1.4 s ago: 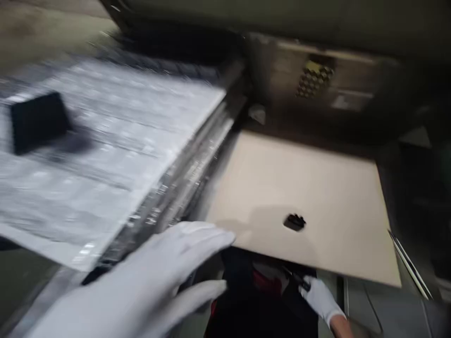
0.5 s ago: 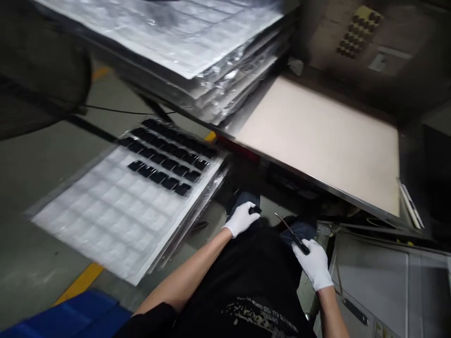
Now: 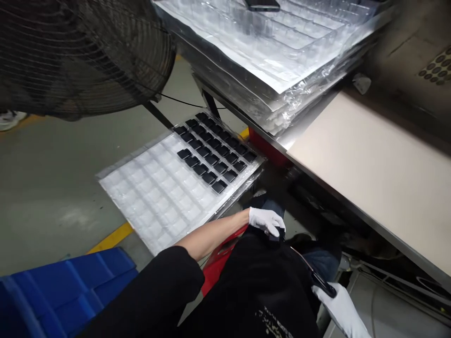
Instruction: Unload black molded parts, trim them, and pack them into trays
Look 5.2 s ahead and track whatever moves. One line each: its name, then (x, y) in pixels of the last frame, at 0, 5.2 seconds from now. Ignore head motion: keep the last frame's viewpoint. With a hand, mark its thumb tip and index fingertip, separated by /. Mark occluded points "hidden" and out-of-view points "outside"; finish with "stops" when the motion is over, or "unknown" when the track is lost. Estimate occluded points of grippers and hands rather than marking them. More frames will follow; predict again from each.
left hand: (282, 242)/(281, 233) (416, 224)/(395, 222)
right hand: (313, 286)/(318, 298) (376, 303)/(377, 297)

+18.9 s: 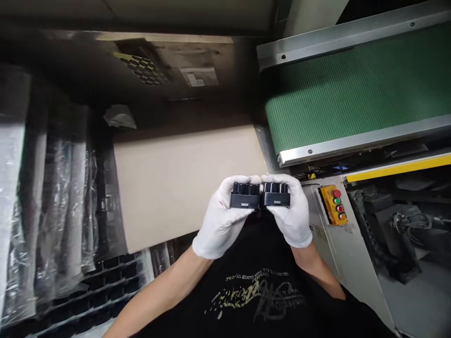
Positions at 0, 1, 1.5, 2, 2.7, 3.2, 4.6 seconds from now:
black molded part: (245, 195) (154, 251) (144, 244) (153, 207) (152, 215) (128, 247) (160, 235)
black molded part: (276, 194) (200, 236) (193, 231) (185, 201) (199, 210) (182, 236) (223, 212)
left hand: (258, 207)/(245, 181) (177, 261)/(155, 229) (174, 251)/(146, 223) (183, 206)/(154, 171) (172, 222)/(161, 182) (168, 252)/(115, 202) (156, 250)/(176, 220)
right hand: (260, 205)/(272, 182) (179, 255)/(196, 211) (173, 247)/(190, 205) (180, 211)/(164, 158) (182, 225)/(198, 176) (164, 253)/(189, 190) (232, 207)/(220, 205)

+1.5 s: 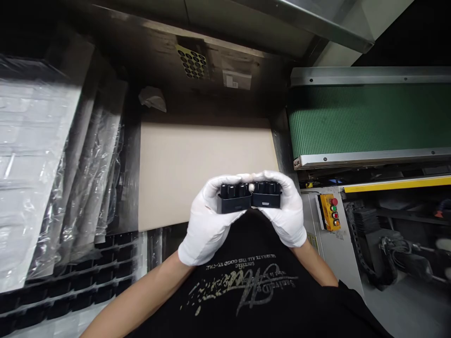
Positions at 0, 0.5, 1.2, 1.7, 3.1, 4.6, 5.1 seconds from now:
black molded part: (235, 198) (242, 173) (230, 181) (226, 197) (215, 204) (221, 206) (225, 207)
black molded part: (266, 195) (263, 173) (267, 182) (264, 196) (256, 196) stops
left hand: (254, 207)/(238, 183) (258, 177)/(255, 146) (244, 189)/(239, 158) (250, 207)/(224, 163) (213, 215)/(227, 194) (237, 215)/(238, 199) (237, 212)/(245, 201)
right hand: (251, 205)/(264, 177) (250, 182)/(262, 139) (252, 192)/(268, 157) (247, 207)/(272, 164) (266, 193)/(254, 190) (253, 186)/(241, 192) (253, 181)/(241, 186)

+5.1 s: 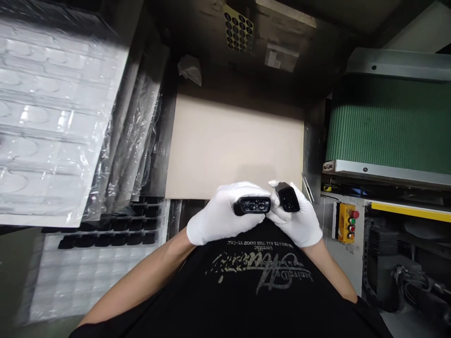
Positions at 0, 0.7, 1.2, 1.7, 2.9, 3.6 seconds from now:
black molded part: (252, 205) (251, 203) (229, 214) (247, 216) (257, 206) (257, 214)
black molded part: (288, 197) (282, 199) (271, 225) (280, 208) (290, 189) (283, 204)
left hand: (263, 212)/(275, 204) (256, 216)/(270, 207) (225, 239)/(247, 226) (249, 235)/(263, 222) (254, 222)/(270, 198) (241, 234)/(268, 226)
right hand: (283, 180)/(270, 184) (281, 183)/(265, 187) (281, 213)/(254, 208) (283, 194)/(259, 197) (294, 197)/(290, 190) (262, 233)/(261, 243)

